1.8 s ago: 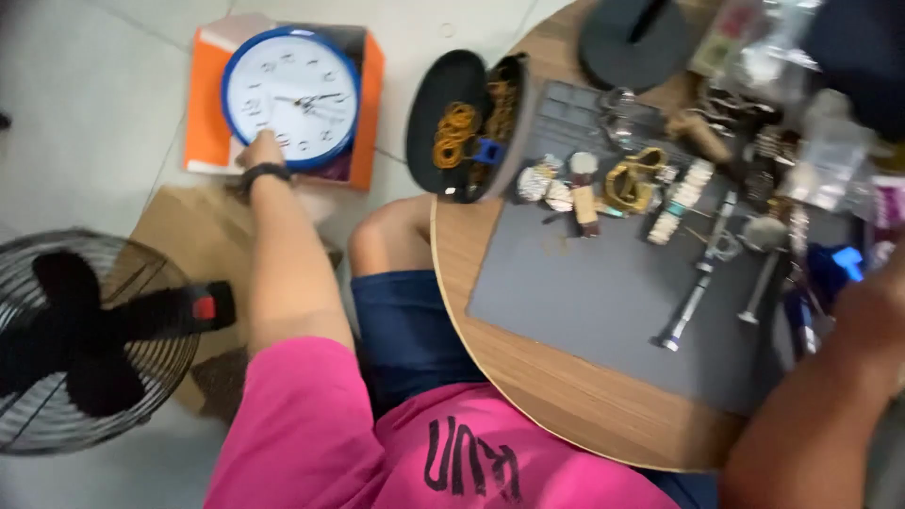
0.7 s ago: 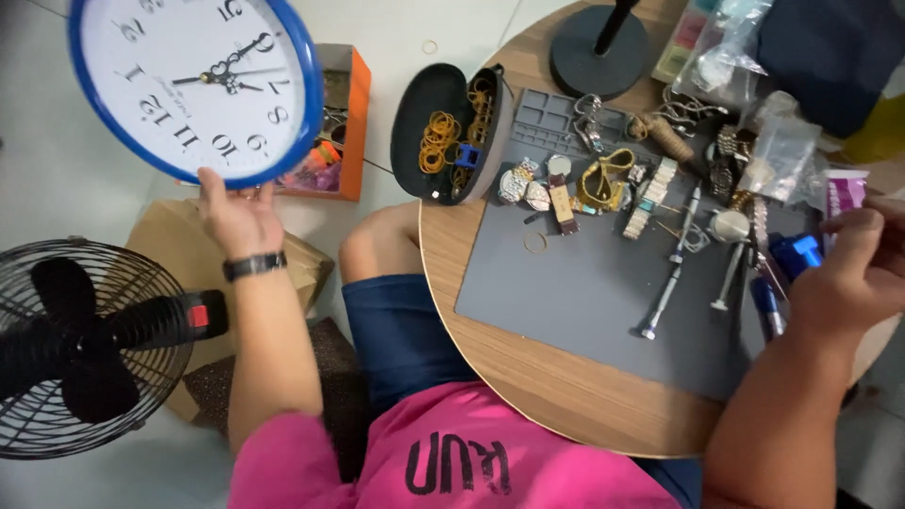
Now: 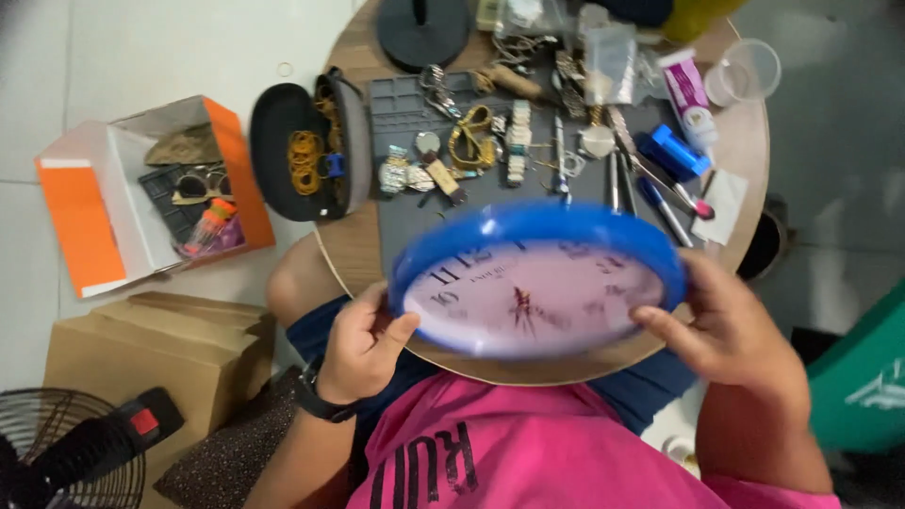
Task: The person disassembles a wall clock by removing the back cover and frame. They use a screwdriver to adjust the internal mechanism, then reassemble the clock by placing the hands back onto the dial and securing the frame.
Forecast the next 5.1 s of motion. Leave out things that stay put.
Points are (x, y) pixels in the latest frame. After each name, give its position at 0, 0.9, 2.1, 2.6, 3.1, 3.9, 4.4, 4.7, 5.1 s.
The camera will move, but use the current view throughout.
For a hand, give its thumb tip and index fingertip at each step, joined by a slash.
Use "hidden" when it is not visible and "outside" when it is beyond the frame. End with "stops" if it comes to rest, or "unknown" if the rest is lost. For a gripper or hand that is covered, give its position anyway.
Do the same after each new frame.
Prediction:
round wall clock with white dial and black back: (534, 286) (544, 258) (546, 261) (517, 395) (485, 321) (467, 300) (477, 285) (492, 286) (504, 287)
blue clock frame ring: (534, 280) hidden hidden (524, 393) (490, 321) hidden hidden hidden hidden
long black screwdriver: (629, 184) (629, 184) (629, 184) (629, 184) (629, 184) (629, 184) (637, 191) (663, 200) (705, 225)
left hand: (413, 318)/(412, 295) (426, 259)/(443, 238) (453, 293)/(454, 248) (414, 403)/(429, 384) (407, 362)/(418, 351) (398, 329)/(395, 292) (415, 300)/(398, 266) (431, 303)/(416, 267) (438, 303)/(398, 261)
right hand: (641, 317)/(645, 256) (641, 298)/(637, 296) (650, 289)/(631, 260) (613, 382)/(600, 333) (566, 312)/(568, 281) (683, 245)/(677, 218) (652, 232)/(656, 200) (668, 244)/(687, 197) (680, 243)/(681, 226)

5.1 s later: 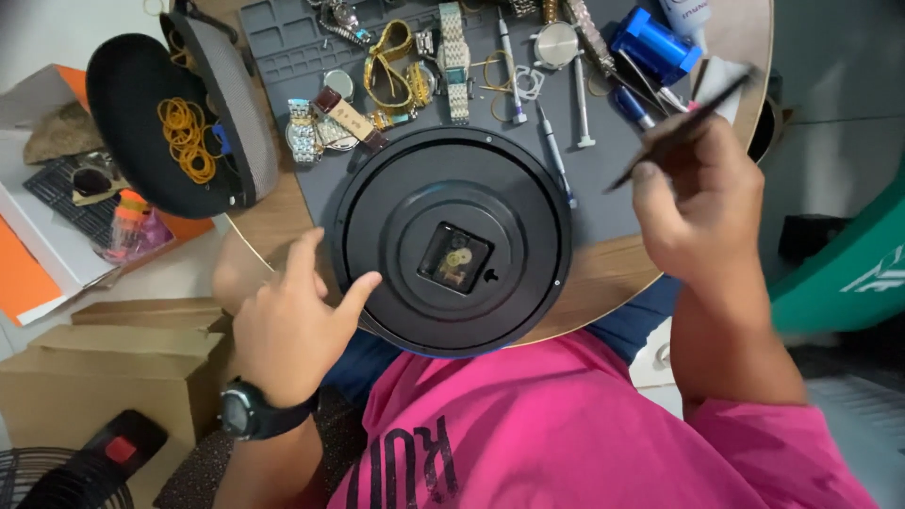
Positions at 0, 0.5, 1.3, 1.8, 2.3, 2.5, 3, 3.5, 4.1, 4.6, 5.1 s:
round wall clock with white dial and black back: (452, 242) (443, 244) (443, 244) (443, 244) (454, 237) (462, 214) (470, 180) (480, 188) stops
long black screwdriver: (682, 130) (541, 116) (514, 128) (502, 143) (509, 104) (506, 61) (588, 42) (597, 55) (623, 45) (612, 43) (622, 44)
silver link watch with turquoise tag: (454, 62) (454, 62) (454, 62) (454, 62) (454, 62) (443, 18) (452, 15) stops
left hand: (373, 278)/(317, 236) (461, 105)/(480, 83) (441, 109)/(467, 89) (476, 314)/(469, 292) (455, 349)/(458, 320) (449, 332)/(453, 298) (431, 301)/(433, 258) (430, 320)/(427, 250) (623, 65)/outside (629, 68)/(632, 28) (629, 61)/(633, 39)
right hand: (650, 163)/(650, 139) (524, 137)/(521, 122) (501, 144)/(496, 131) (491, 152)/(486, 138) (496, 127)/(491, 103) (501, 92)/(494, 75) (565, 67)/(552, 57) (568, 72)/(559, 58) (596, 79)/(578, 76) (589, 68)/(573, 72) (601, 66)/(591, 60)

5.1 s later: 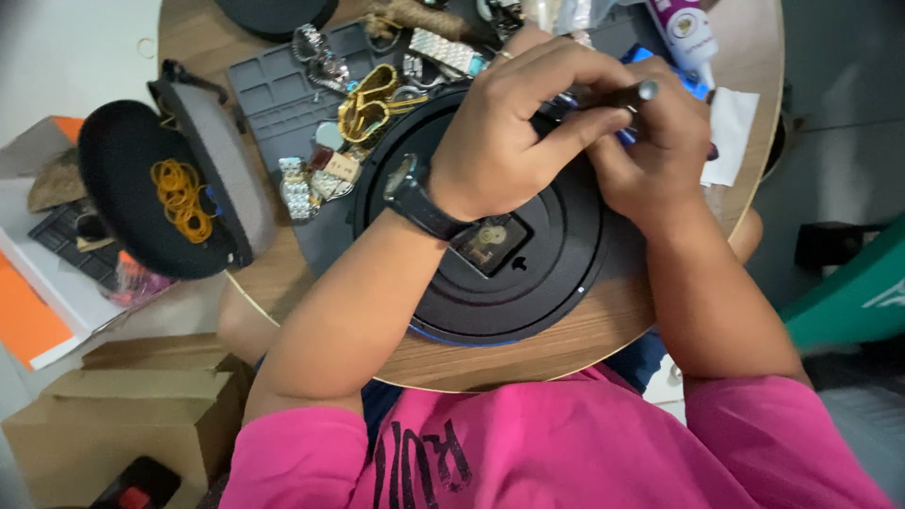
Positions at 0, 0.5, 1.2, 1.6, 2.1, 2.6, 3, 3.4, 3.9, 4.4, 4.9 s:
long black screwdriver: (617, 98) (613, 95) (617, 94) (620, 99) (629, 103) (642, 95) (745, 90) (701, 92) (685, 86) stops
left hand: (625, 108)/(628, 87) (625, 108)/(619, 89) (617, 108)/(645, 70) (624, 114)/(633, 82) (625, 117)/(640, 85) (594, 82)/(631, 47) (588, 84)/(605, 49) (573, 95)/(591, 80) (247, 77)/(261, 38) (251, 103)/(285, 58) (283, 108)/(289, 60)
right hand: (597, 102)/(587, 96) (591, 101)/(599, 101) (604, 103)/(601, 108) (593, 107)/(593, 95) (601, 106)/(606, 97) (617, 109)/(611, 83) (716, 97)/(746, 68) (720, 101)/(749, 67) (714, 99)/(734, 56) (724, 102)/(742, 56) (723, 99)/(743, 55)

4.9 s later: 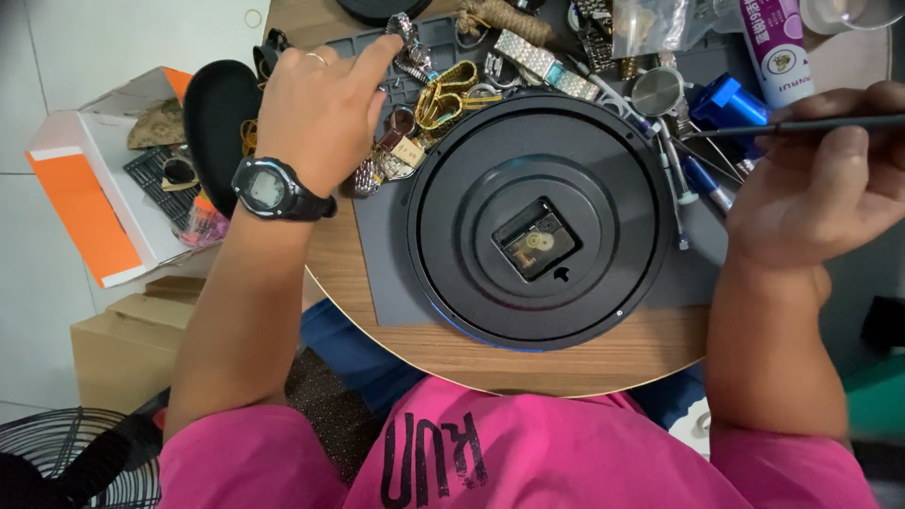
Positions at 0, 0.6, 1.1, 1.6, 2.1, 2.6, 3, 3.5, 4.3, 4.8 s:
long black screwdriver: (799, 126) (835, 130) (699, 346) (686, 349) (658, 344) (666, 360) (666, 359) (653, 355) (669, 350) (662, 344)
left hand: (376, 88)/(392, 43) (367, 132)/(374, 109) (588, 399)/(605, 340) (594, 336)/(601, 286) (608, 339)/(624, 298) (611, 324)/(622, 312) (620, 326)/(622, 313) (621, 326)/(616, 312) (634, 331)/(631, 309) (630, 331)/(633, 306)
right hand: (842, 145)/(876, 101) (830, 141)/(850, 116) (679, 338)/(684, 330) (658, 343)/(668, 331) (630, 338)/(639, 325) (637, 353)/(644, 336) (645, 352)/(647, 340) (636, 353)/(636, 339) (643, 346)/(670, 335) (649, 346)/(669, 330)

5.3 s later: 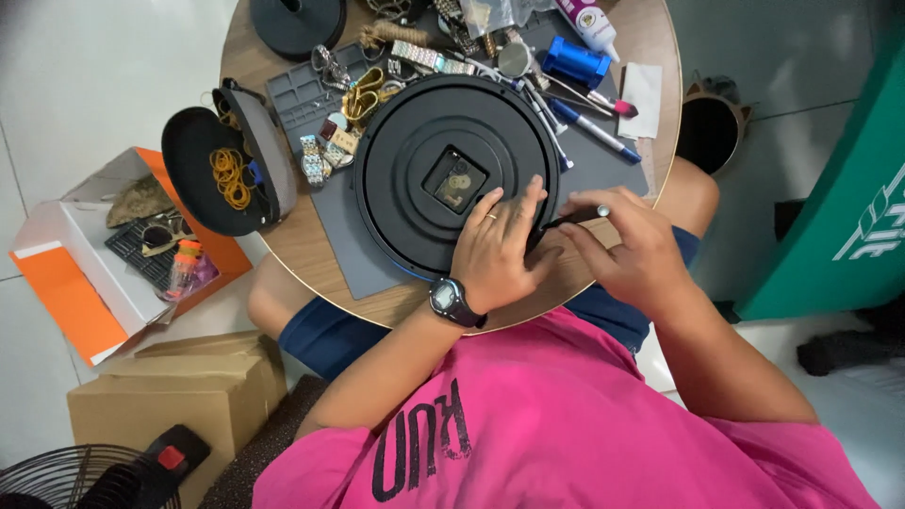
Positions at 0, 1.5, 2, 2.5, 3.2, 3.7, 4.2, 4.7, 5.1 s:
long black screwdriver: (577, 215) (582, 221) (574, 226) (576, 227) (583, 237) (583, 237) (614, 249) (570, 224) (611, 167)
left hand: (557, 241)/(540, 177) (540, 249)/(538, 216) (539, 249)/(537, 216) (539, 251)/(536, 220) (540, 248)/(535, 222) (540, 250)/(538, 226) (481, 246)/(496, 221) (478, 242)/(490, 233) (319, 133)/(322, 131)
right hand: (559, 224)/(566, 202) (572, 224)/(587, 206) (570, 229)/(576, 213) (570, 230)/(575, 208) (572, 231)/(575, 205) (575, 233)/(577, 205) (623, 251)/(635, 223) (587, 227)/(593, 200) (626, 171)/(638, 155)

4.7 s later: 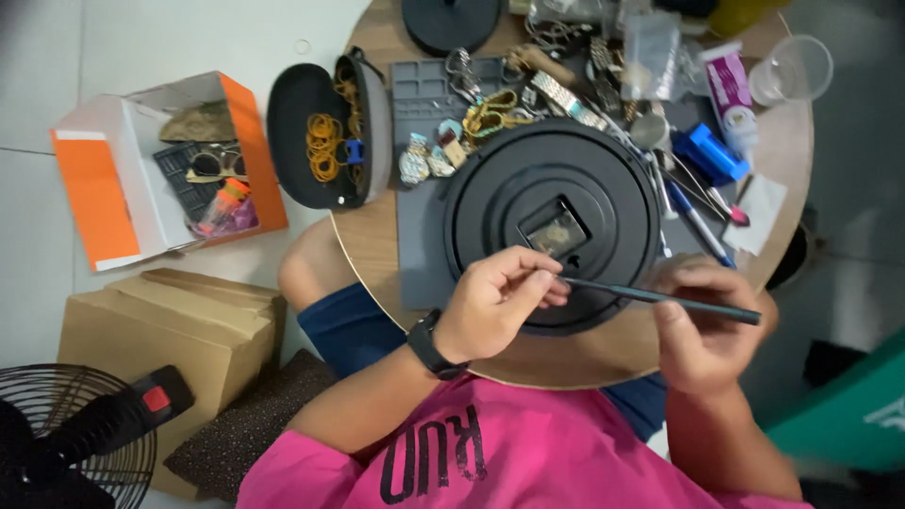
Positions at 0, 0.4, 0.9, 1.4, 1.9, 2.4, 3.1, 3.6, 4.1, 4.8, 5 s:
round wall clock with white dial and black back: (552, 226) (552, 226) (552, 226) (552, 226) (552, 226) (552, 226) (535, 260) (533, 263) (507, 248) (504, 235) (504, 234)
blue clock frame ring: hidden hidden hidden hidden hidden hidden hidden (532, 267) (506, 254) (585, 326) (736, 445)
long black screwdriver: (662, 298) (708, 252) (713, 246) (720, 242) (728, 234) (675, 206) (653, 200) stops
left hand: (548, 278)/(559, 273) (428, 120)/(430, 118) (432, 124)/(431, 127) (426, 118)/(429, 102) (400, 251)/(402, 245) (431, 274)/(410, 227) (426, 251)/(435, 247) (401, 266)/(414, 257) (392, 255)/(407, 232) (413, 262)/(396, 220) (398, 263)/(406, 226)
right hand: (665, 302)/(679, 279) (712, 259)/(727, 247) (713, 243)/(729, 238) (722, 240)/(734, 234) (696, 270)/(703, 247) (628, 264)/(651, 233) (637, 277)/(627, 268) (651, 273)/(645, 239) (591, 275)/(617, 236) (685, 320)/(696, 271) (788, 372)/(778, 335)

